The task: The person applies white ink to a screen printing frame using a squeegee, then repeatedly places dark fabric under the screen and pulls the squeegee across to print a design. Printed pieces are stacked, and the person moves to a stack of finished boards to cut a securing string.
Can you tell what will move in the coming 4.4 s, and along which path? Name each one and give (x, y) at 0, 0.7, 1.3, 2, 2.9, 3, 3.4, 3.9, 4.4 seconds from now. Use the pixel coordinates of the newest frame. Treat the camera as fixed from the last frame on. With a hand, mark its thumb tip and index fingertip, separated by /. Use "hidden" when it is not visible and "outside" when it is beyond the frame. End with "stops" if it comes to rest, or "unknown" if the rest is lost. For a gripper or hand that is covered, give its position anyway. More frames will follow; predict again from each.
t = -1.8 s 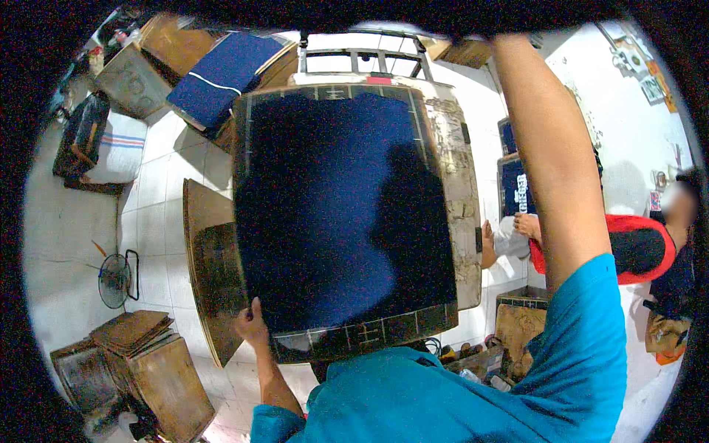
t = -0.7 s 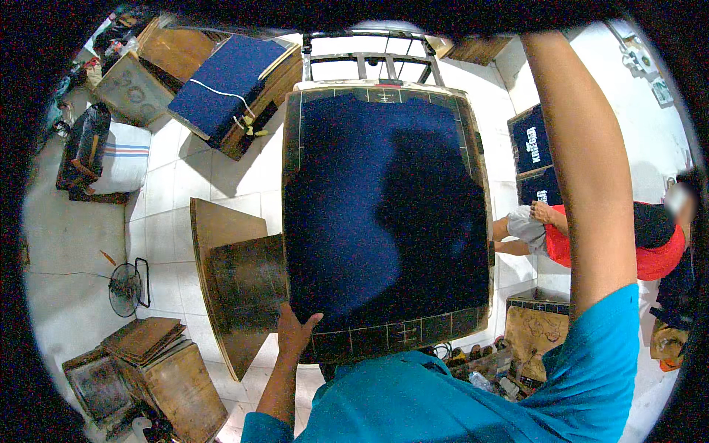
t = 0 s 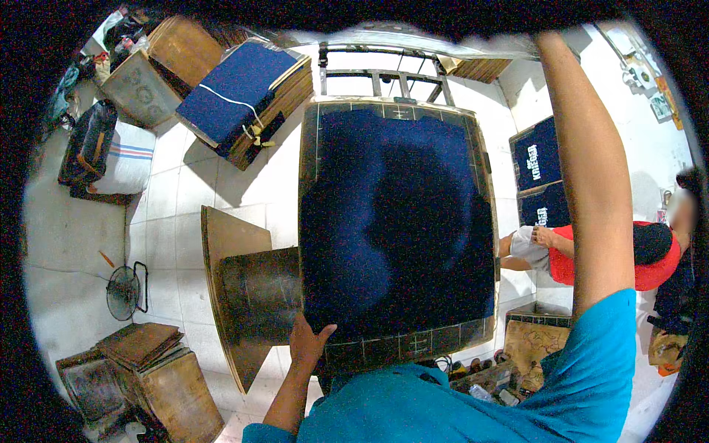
hinged screen printing frame: (410, 38) (386, 37) (387, 37) (386, 37) (383, 34) (383, 33) (391, 33) stops

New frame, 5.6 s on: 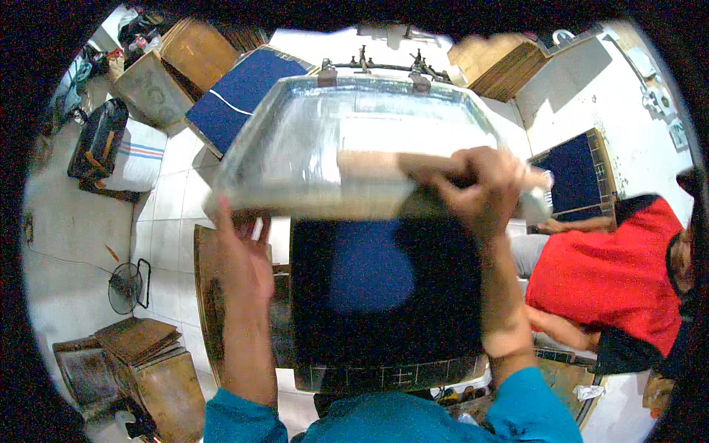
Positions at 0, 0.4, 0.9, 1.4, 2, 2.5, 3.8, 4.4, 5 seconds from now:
hinged screen printing frame: (374, 142) (369, 177) (369, 178) (372, 175) (375, 173) (375, 176) (369, 180) stops
wooden squeegee: (438, 169) (408, 209) (409, 168) (409, 230) (411, 228) (409, 229) (409, 231) (408, 206) (407, 198)
left hand: (219, 199)/(231, 189) (270, 250)/(278, 259) (276, 251)/(279, 267) (320, 211)/(281, 189) (388, 183)/(354, 135) (354, 162)/(350, 152) (275, 255)/(275, 259) (270, 254)/(274, 260) (270, 252)/(272, 254)
right hand: (427, 177)/(460, 164) (411, 210)/(405, 204) (415, 172)/(409, 164) (412, 233)/(404, 225) (406, 231)/(404, 223) (411, 234)/(403, 224) (413, 236)/(404, 224) (412, 207)/(411, 197) (411, 202)/(407, 190)

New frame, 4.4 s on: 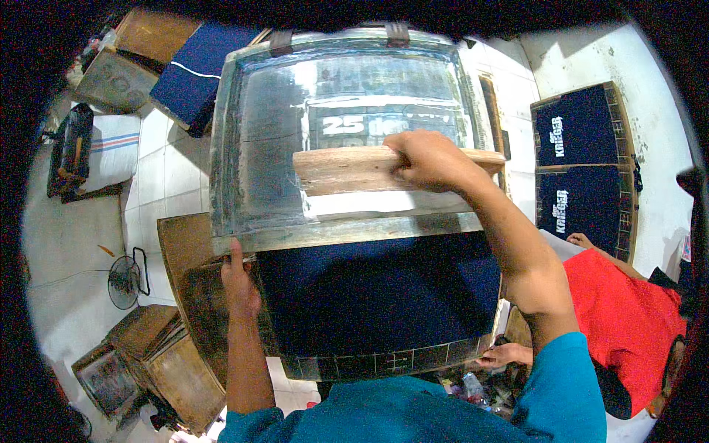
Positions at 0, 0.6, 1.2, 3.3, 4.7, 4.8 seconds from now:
hinged screen printing frame: (346, 135) (343, 131) (345, 131) outside (318, 4) outside
board with navy fabric: hidden hidden hidden (185, 289) (374, 235) (384, 233)
left hand: (236, 242)/(244, 244) (234, 241)/(240, 239) (229, 243)/(238, 239) (172, 329)/(172, 328) (273, 356)/(273, 354) (293, 357)/(279, 349)
right hand: (402, 170)/(400, 156) (402, 162)/(395, 145) (409, 182)/(398, 171) unknown

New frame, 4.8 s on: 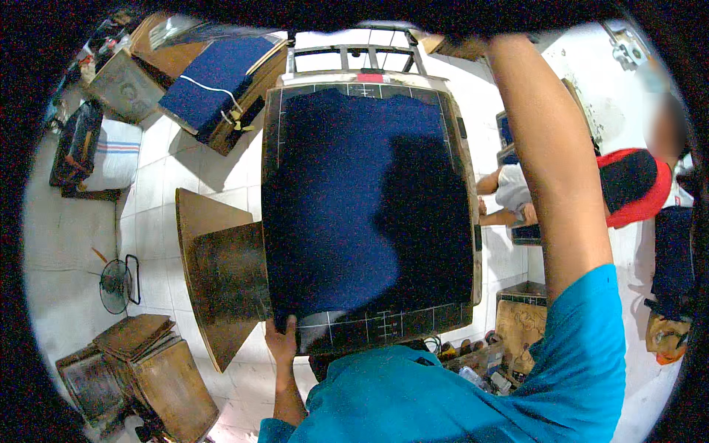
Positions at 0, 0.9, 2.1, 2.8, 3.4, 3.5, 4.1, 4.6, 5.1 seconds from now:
hinged screen printing frame: (345, 22) (375, 4) (340, 126) (338, 124) (346, 127) (346, 127) (339, 121) (336, 119) (326, 98)
wooden squeegee: hidden hidden (373, 98) (369, 94) (380, 164) (381, 161) (380, 153) (370, 86) (390, 135)
board with navy fabric: (369, 213) (370, 199) (358, 184) stops
left hand: (290, 321)/(276, 316) (311, 319)/(280, 309) (257, 195)/(258, 213) (258, 193)/(259, 213) (255, 195)/(259, 209) (254, 193)/(260, 207) (251, 192)/(257, 200) (244, 189)/(251, 192) (230, 176)/(237, 175)
right hand: outside outside (379, 102)/(374, 98) (379, 96)/(370, 91) (384, 167)/(376, 159) (382, 162)/(375, 156) (387, 152)/(381, 143) (375, 89)/(371, 86) (405, 144)/(401, 123)

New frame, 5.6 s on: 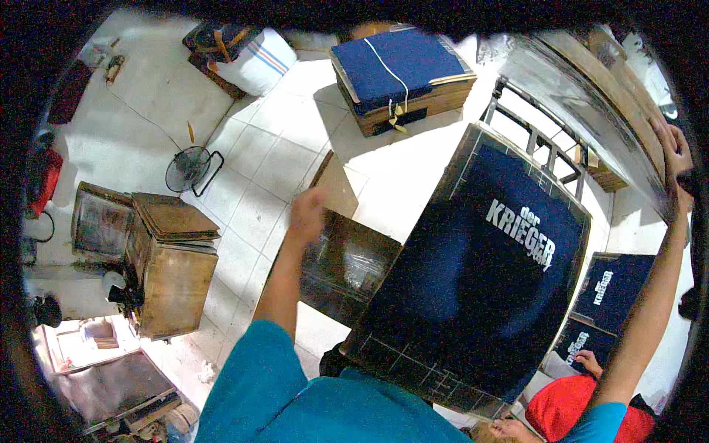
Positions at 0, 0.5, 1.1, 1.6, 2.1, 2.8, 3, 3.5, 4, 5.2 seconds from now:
hinged screen printing frame: (587, 109) (575, 89) (584, 111) (587, 122) (589, 153) (588, 147) (589, 140) (575, 107) (525, 192) (496, 199)
wooden squeegee: (648, 111) (652, 123) (644, 123) (645, 134) hidden hidden hidden (659, 169) (543, 250) (541, 195)
board with navy fabric: hidden (290, 231) (305, 242) (295, 254) (458, 285) (482, 286) (483, 284) (487, 278) (495, 279) (495, 279)
left hand: (325, 203)/(324, 200) (270, 257)/(265, 253) (273, 353)/(259, 334) (220, 358)/(231, 369) (331, 316)/(323, 320) (370, 342)/(353, 315) (373, 340)/(357, 311) (378, 329)/(352, 312) (407, 191)/(408, 196) (401, 213)/(383, 228)
right hand: (659, 126)/(663, 125) (660, 129)/(662, 131) (649, 123)/(657, 132) (645, 129)/(654, 132) (644, 140)/(657, 155) (648, 130)/(660, 143) (650, 127)/(663, 141) (649, 131)/(661, 132) (539, 253)/(549, 245) (544, 203)/(543, 194)

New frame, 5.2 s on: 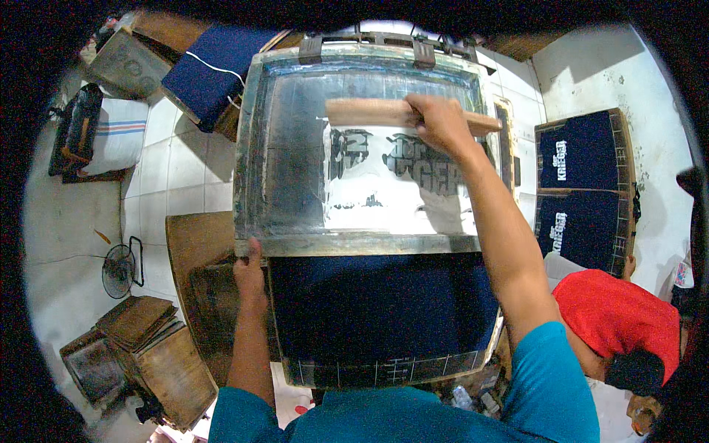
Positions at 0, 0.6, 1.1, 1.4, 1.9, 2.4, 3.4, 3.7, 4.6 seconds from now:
hinged screen printing frame: (363, 146) (371, 150) (365, 150) (361, 146) (362, 145) (270, 86) outside outside outside
wooden squeegee: (412, 115) (416, 228) (417, 195) (416, 193) (420, 163) (512, 71) hidden hidden hidden
board with navy fabric: hidden hidden hidden hidden hidden hidden (198, 303) (186, 300) (212, 330)
left hand: (255, 238)/(258, 253) (252, 237)/(258, 244) (245, 241)/(253, 242) (243, 242)/(251, 241) (235, 244)/(247, 240) (123, 211)/(146, 174) (200, 344)/(197, 339) (184, 335)/(186, 336) outside
right hand: (422, 123)/(413, 113) (421, 231)/(411, 218) (424, 198)/(421, 183) (424, 196)/(419, 180) (425, 166)/(418, 161) (516, 79)/(567, 51) unknown

